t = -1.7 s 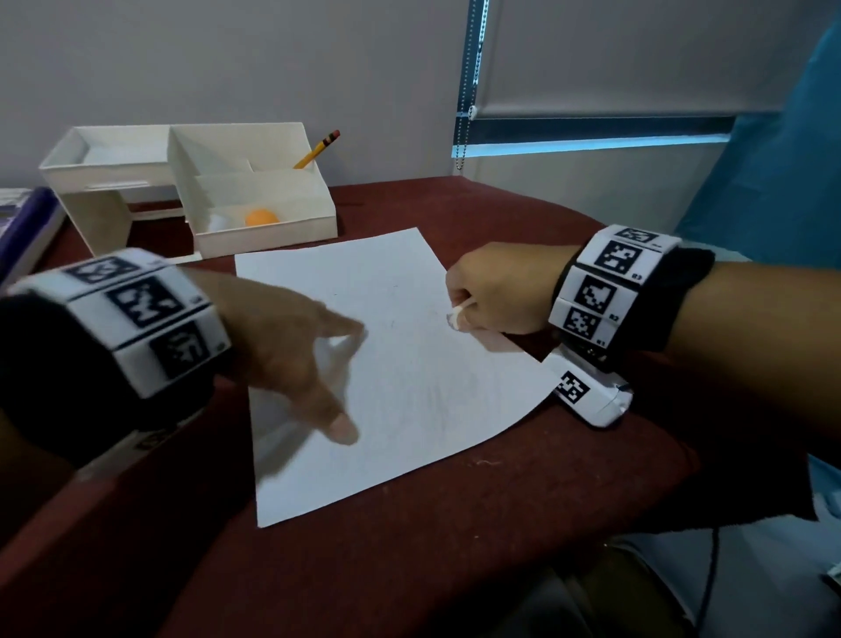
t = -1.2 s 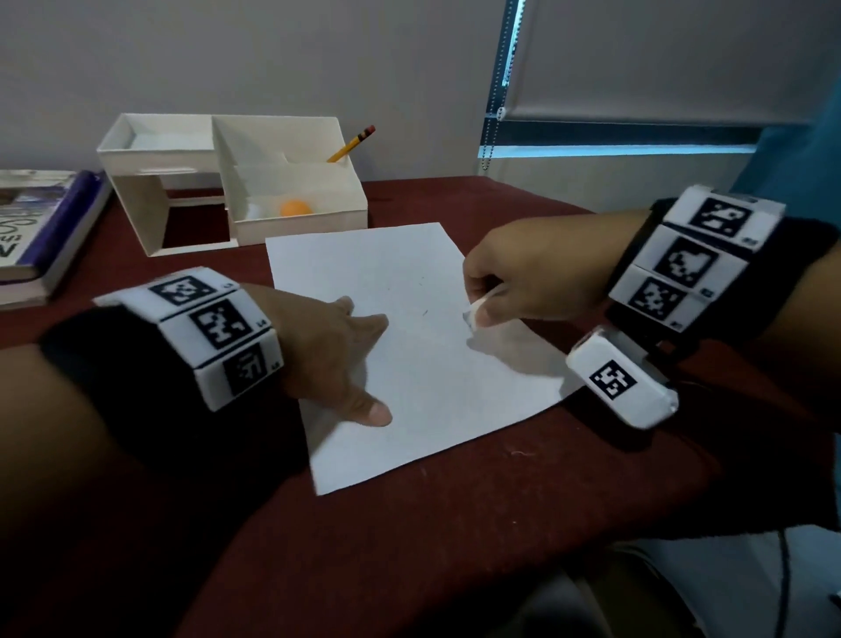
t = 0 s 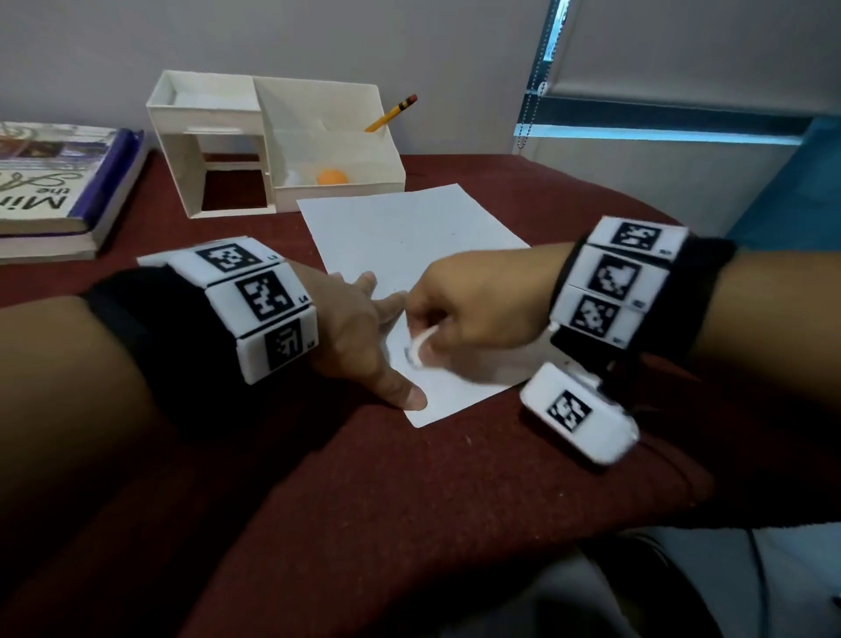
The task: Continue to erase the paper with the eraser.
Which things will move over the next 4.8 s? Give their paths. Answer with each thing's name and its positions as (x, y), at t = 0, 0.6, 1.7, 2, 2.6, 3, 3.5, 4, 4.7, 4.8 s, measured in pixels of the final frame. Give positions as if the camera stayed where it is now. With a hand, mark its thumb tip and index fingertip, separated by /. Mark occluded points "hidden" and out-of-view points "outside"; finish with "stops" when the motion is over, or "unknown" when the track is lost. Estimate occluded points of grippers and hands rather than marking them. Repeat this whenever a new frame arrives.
white eraser: (419, 346) (402, 333) (436, 351) (441, 352) (454, 348) (452, 363) (439, 312) (465, 356) (440, 350) (457, 301)
left hand: (425, 403)/(409, 292) (431, 404)/(413, 308) (430, 401)/(405, 288) (429, 403)/(406, 290) (426, 404)/(408, 291) (423, 402)/(405, 288) (430, 400)/(410, 290) (468, 394)/(450, 295) (463, 403)/(456, 311) (462, 403)/(451, 293)
right hand: (409, 347)/(425, 340) (401, 329)/(415, 325) (430, 349)/(447, 345) (434, 352)/(451, 350) (448, 347)/(472, 346) (447, 363)/(457, 358) (432, 311)/(452, 315) (464, 358)/(476, 350) (445, 346)/(464, 343) (453, 305)/(476, 307)

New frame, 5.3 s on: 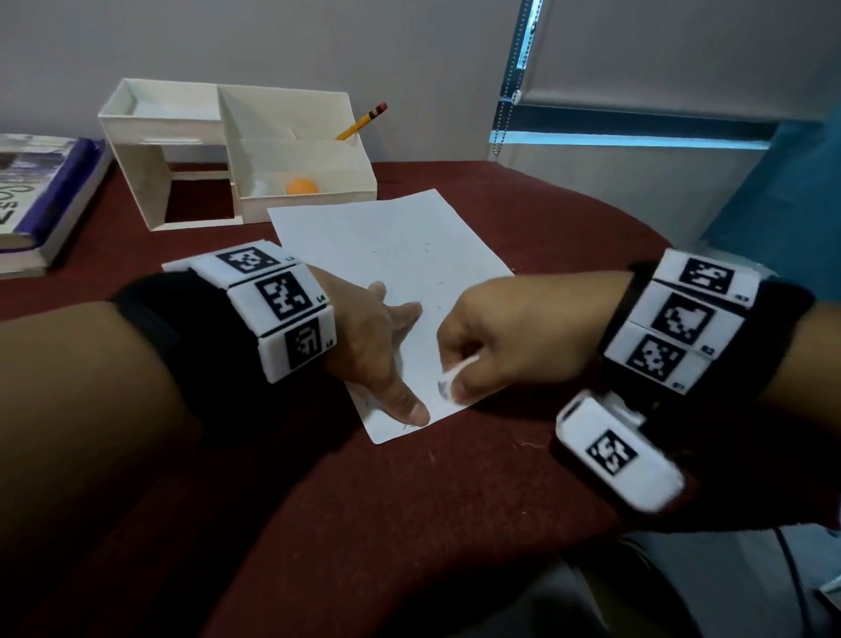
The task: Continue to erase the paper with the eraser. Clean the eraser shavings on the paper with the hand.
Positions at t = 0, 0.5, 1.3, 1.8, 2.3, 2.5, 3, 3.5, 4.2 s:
white eraser: (452, 379) (479, 310) (480, 328) (474, 341) (503, 247) (405, 309) (307, 469) stops
left hand: (426, 421)/(416, 301) (428, 417)/(418, 301) (379, 424)/(411, 312) (424, 396)/(397, 314) (364, 424)/(347, 308) (361, 422)/(343, 331) (357, 420)/(323, 311) (357, 410)/(318, 306) (363, 425)/(320, 295)
right hand: (447, 378)/(466, 372) (475, 313)/(497, 314) (471, 328)/(495, 328) (473, 341)/(500, 345) (489, 231)/(490, 243) (397, 312)/(417, 321) (420, 290)/(439, 277) (365, 280)/(370, 263) (454, 385)/(459, 331)

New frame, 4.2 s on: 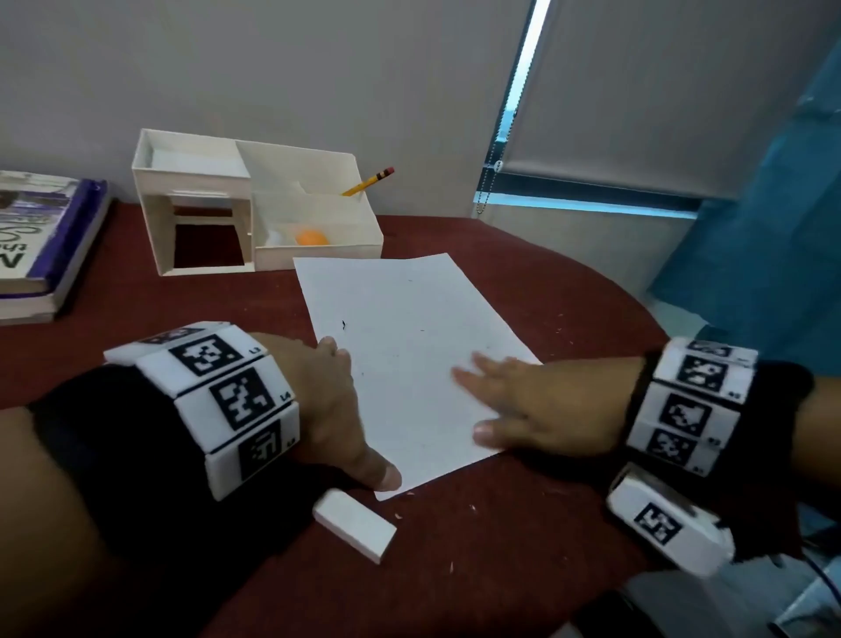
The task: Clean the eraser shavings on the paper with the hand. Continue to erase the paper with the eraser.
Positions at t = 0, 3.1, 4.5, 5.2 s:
white eraser: (355, 525) (364, 548) (434, 419) (489, 411)
left hand: (400, 476)/(341, 345) (397, 529)/(412, 443) (461, 439)/(419, 421) (476, 444)/(468, 365)
right hand: (478, 433)/(471, 380) (479, 372)/(482, 355) (504, 378)/(477, 401) (491, 404)/(502, 405)

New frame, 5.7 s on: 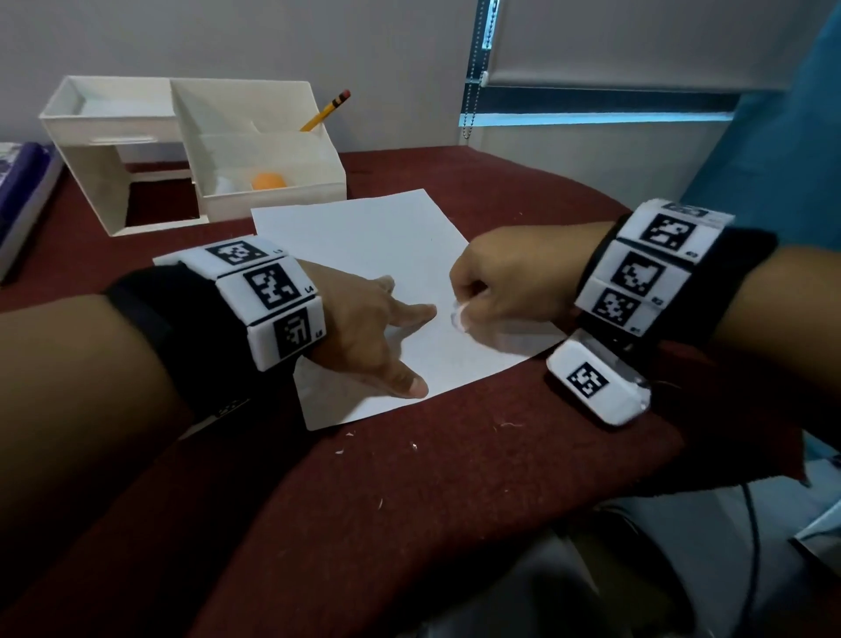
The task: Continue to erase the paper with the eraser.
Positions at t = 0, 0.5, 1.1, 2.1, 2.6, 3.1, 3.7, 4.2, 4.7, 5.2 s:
white eraser: (460, 316) (440, 336) (464, 314) (411, 346) (362, 378) (398, 303) (428, 285) (470, 326) (463, 356) (484, 347)
left hand: (432, 389)/(433, 303) (429, 386)/(433, 303) (431, 388)/(435, 303) (335, 388)/(337, 266) (340, 392)/(331, 267) (341, 396)/(334, 268) (363, 380)/(341, 269) (368, 389)/(348, 274) stops
right hand: (446, 322)/(473, 322) (432, 332)/(459, 329) (450, 325)/(480, 324) (403, 341)/(435, 341) (356, 374)/(388, 367) (389, 305)/(421, 305) (417, 293)/(446, 289) (462, 330)/(498, 327) (460, 351)/(490, 346) (481, 344)/(512, 341)

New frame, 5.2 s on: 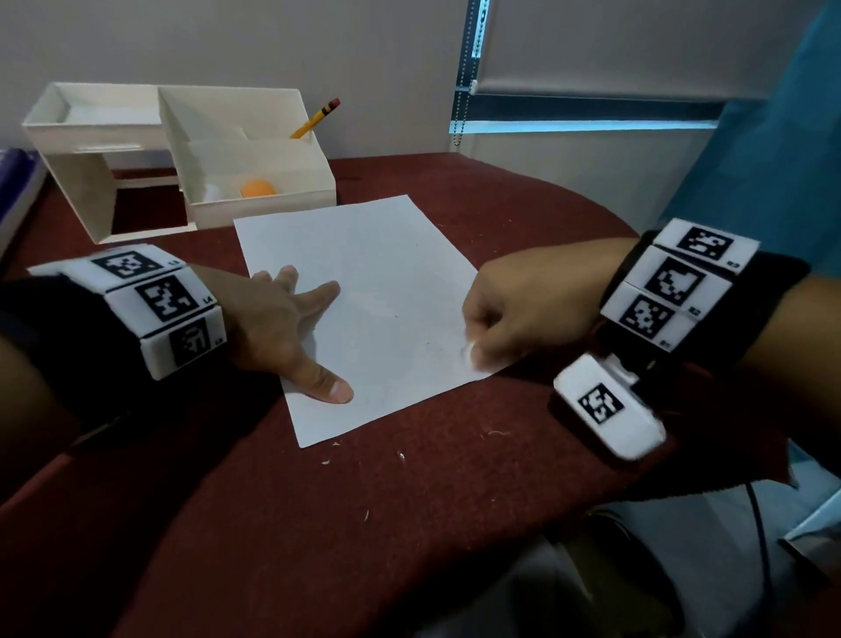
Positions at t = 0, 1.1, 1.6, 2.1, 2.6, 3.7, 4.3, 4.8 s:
white eraser: (472, 354) (503, 319) (486, 310) (479, 293) (475, 314) (473, 284) (464, 296) (473, 364)
left hand: (355, 398)/(337, 282) (353, 398)/(338, 281) (357, 398)/(336, 280) (444, 366)/(442, 262) (462, 374)/(466, 284) (468, 382)/(465, 284) (469, 381)/(452, 274) (469, 382)/(451, 274)
right hand: (469, 351)/(500, 348) (497, 326)/(532, 323) (476, 315)/(503, 316) (472, 296)/(492, 296) (469, 313)/(493, 314) (466, 285)/(492, 288) (455, 301)/(478, 304) (475, 356)/(497, 353)

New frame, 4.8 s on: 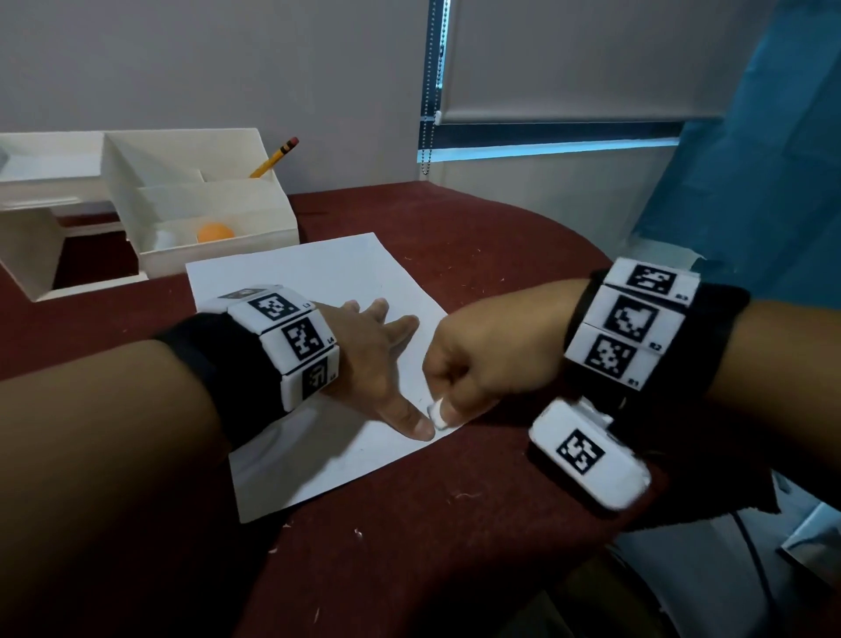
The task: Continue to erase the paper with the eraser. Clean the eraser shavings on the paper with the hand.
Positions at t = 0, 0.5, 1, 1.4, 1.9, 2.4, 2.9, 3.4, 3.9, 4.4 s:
white eraser: (439, 413) (462, 351) (403, 305) (396, 297) (282, 371) (250, 409) (257, 411) (252, 414) (267, 375) (266, 368)
left hand: (435, 435)/(416, 313) (425, 420)/(405, 302) (333, 461)/(330, 334) (334, 460)/(329, 329) (288, 382)/(269, 367) (248, 421)/(189, 421) (248, 414)/(205, 413) (254, 418)/(197, 418) (266, 378)/(227, 383) (272, 380)/(244, 375)
right hand: (440, 406)/(464, 399) (452, 353)/(485, 349) (395, 308)/(426, 305) (393, 304)/(421, 303) (288, 372)/(298, 374) (451, 391)/(493, 378) (425, 321)/(431, 313) (406, 291)/(415, 294) (321, 326)/(328, 312) (348, 491)/(300, 430)

